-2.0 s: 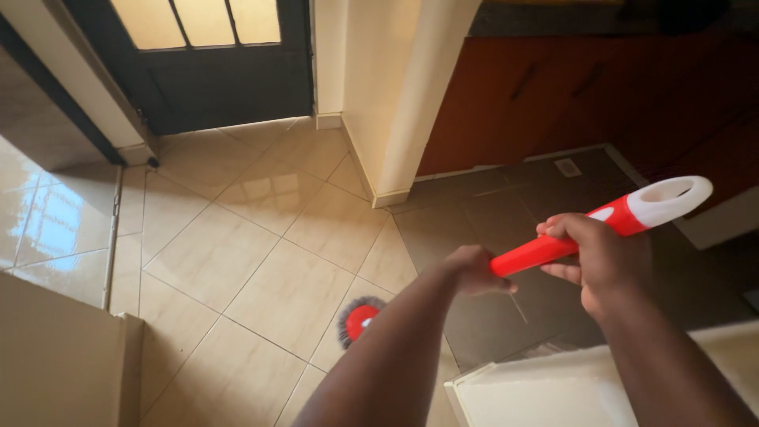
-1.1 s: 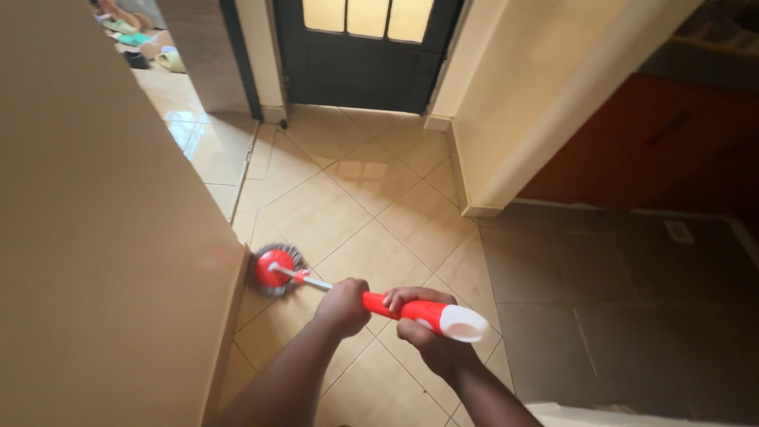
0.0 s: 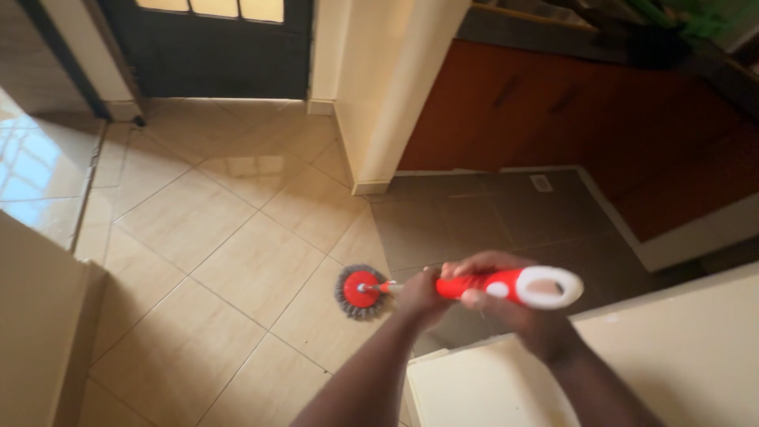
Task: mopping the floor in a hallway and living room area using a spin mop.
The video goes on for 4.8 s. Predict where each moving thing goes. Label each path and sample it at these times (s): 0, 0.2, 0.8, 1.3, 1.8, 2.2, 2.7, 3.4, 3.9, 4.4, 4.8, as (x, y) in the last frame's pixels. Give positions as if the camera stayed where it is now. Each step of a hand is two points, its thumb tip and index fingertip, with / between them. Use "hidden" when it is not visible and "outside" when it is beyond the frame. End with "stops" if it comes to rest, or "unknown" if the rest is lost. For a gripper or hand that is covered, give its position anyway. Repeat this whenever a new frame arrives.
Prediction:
red and white spin mop: (448, 287) (473, 296) (422, 315) (195, 372) (102, 418) (293, 390) (451, 395) outside outside outside outside
left hand: (465, 297)/(452, 281) (490, 320)/(475, 293) (421, 342)/(422, 330) (208, 374)/(209, 365) (139, 417)/(140, 401) (307, 378)/(305, 374) (462, 383)/(450, 357) outside outside outside outside
right hand: (469, 299)/(464, 280) (491, 296)/(489, 291) (466, 293)/(463, 288) (204, 421)/(202, 402) outside outside/(297, 419) outside outside outside unknown

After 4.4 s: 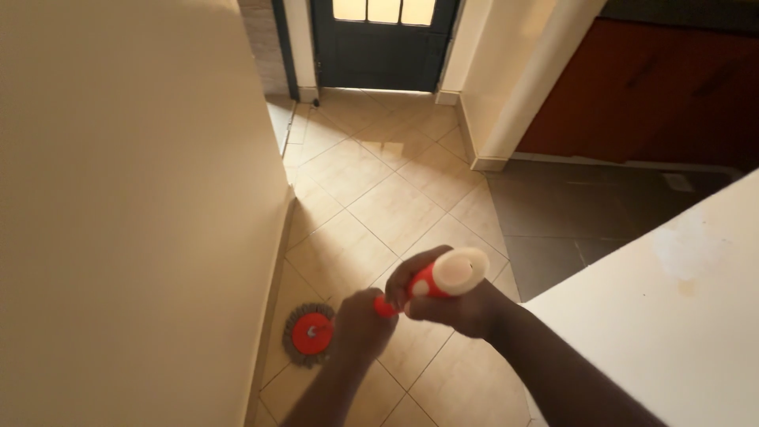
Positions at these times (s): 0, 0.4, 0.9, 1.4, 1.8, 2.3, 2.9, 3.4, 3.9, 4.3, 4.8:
red and white spin mop: (383, 306) (478, 301) (671, 328) (598, 371) (431, 382) (491, 405) outside outside outside outside outside
left hand: (393, 304)/(383, 310) (487, 291)/(476, 304) (680, 358)/(649, 334) (585, 394)/(571, 374) (411, 388)/(417, 370) (478, 373)/(471, 379) outside outside outside outside (530, 416)/(523, 414)
right hand: (414, 311)/(400, 306) (516, 316)/(509, 311) (741, 329)/(731, 329) (696, 398)/(680, 387) outside/(473, 411) outside outside outside outside outside outside

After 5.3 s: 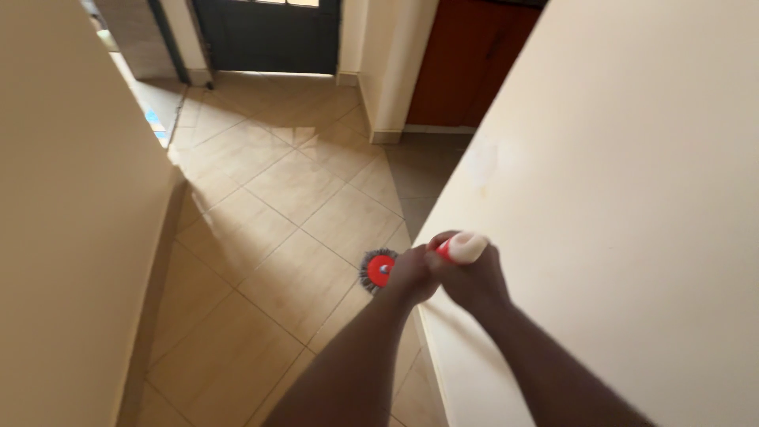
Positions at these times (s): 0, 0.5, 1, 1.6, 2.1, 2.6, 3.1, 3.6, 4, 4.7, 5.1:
red and white spin mop: (432, 254) (501, 278) (360, 344) outside outside outside outside outside outside outside outside
left hand: (443, 260)/(441, 253) (503, 301)/(495, 291) (371, 368)/(366, 352) outside (334, 424)/(336, 420) outside outside outside outside outside outside
right hand: (428, 257)/(430, 251) (521, 254)/(521, 252) (375, 345)/(379, 337) outside outside outside outside outside outside outside outside

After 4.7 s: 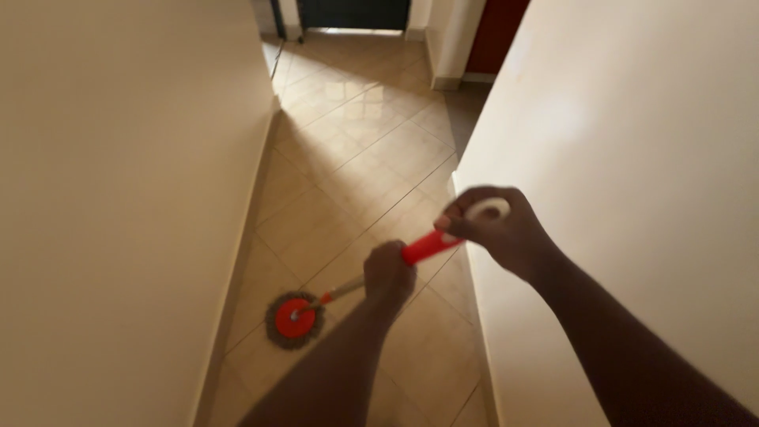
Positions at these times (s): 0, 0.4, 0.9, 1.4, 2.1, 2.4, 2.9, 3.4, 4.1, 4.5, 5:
red and white spin mop: (412, 254) (533, 278) (547, 352) (486, 375) (434, 286) (387, 267) (271, 299) (327, 313) outside outside (294, 422)
left hand: (413, 267)/(405, 266) (527, 285)/(525, 282) (561, 379)/(538, 357) (486, 391)/(483, 371) (441, 299)/(430, 287) (404, 280)/(387, 275) (301, 306)/(288, 302) (342, 323)/(345, 314) outside/(531, 425) outside outside/(313, 397)
right hand: (443, 220)/(448, 224) (579, 252)/(583, 254) (614, 365)/(610, 359) (529, 416)/(530, 409) (458, 313)/(454, 295) (416, 263)/(407, 255) (269, 284)/(267, 278) (308, 315)/(309, 314) outside outside outside/(361, 409)

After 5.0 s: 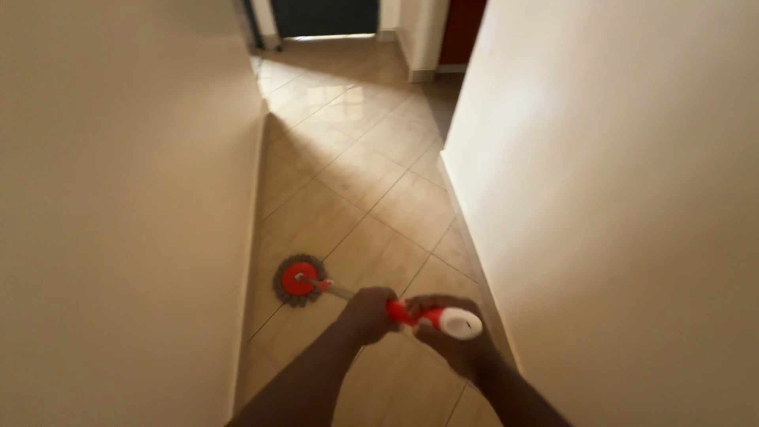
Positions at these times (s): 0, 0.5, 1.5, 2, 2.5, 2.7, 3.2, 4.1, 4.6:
red and white spin mop: (395, 311) (422, 314) (678, 324) outside outside outside outside outside outside
left hand: (403, 330)/(395, 308) (416, 322)/(412, 323) (656, 330)/(645, 322) outside/(647, 421) outside outside outside outside outside
right hand: (467, 280)/(463, 270) (462, 313)/(452, 302) (751, 333)/(739, 328) outside outside outside outside outside outside

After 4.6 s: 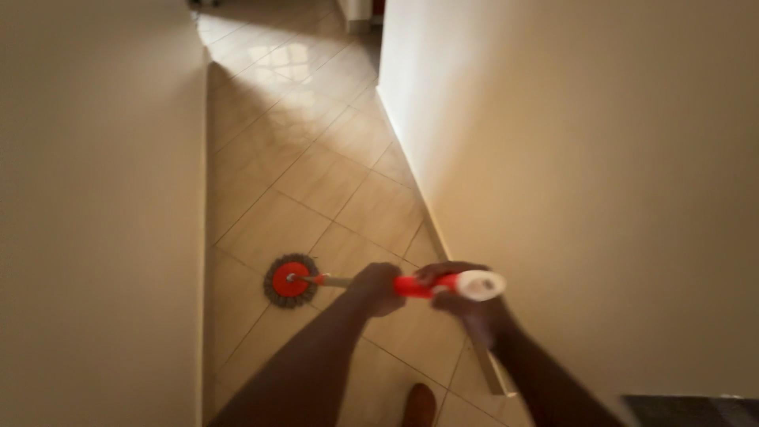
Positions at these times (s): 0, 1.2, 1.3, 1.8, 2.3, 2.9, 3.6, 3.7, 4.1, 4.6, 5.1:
red and white spin mop: (402, 286) (465, 266) (489, 271) (563, 301) (486, 301) (345, 337) (466, 333) (493, 331) (575, 351) (543, 417) (388, 406)
left hand: (400, 299)/(391, 297) (463, 268)/(461, 265) (487, 278)/(480, 273) (563, 322)/(550, 307) (484, 319)/(474, 308) (345, 353)/(350, 326) (471, 333)/(455, 323) (493, 332)/(482, 321) (580, 369)/(553, 338) outside/(520, 406) (378, 392)/(378, 385)
right hand: (434, 305)/(428, 288) (478, 274)/(482, 272) (505, 281)/(509, 276) (635, 287)/(627, 278) (547, 299)/(537, 287) (388, 363)/(373, 345) (509, 363)/(490, 351) (538, 368)/(523, 356) (632, 380)/(626, 366) outside outside

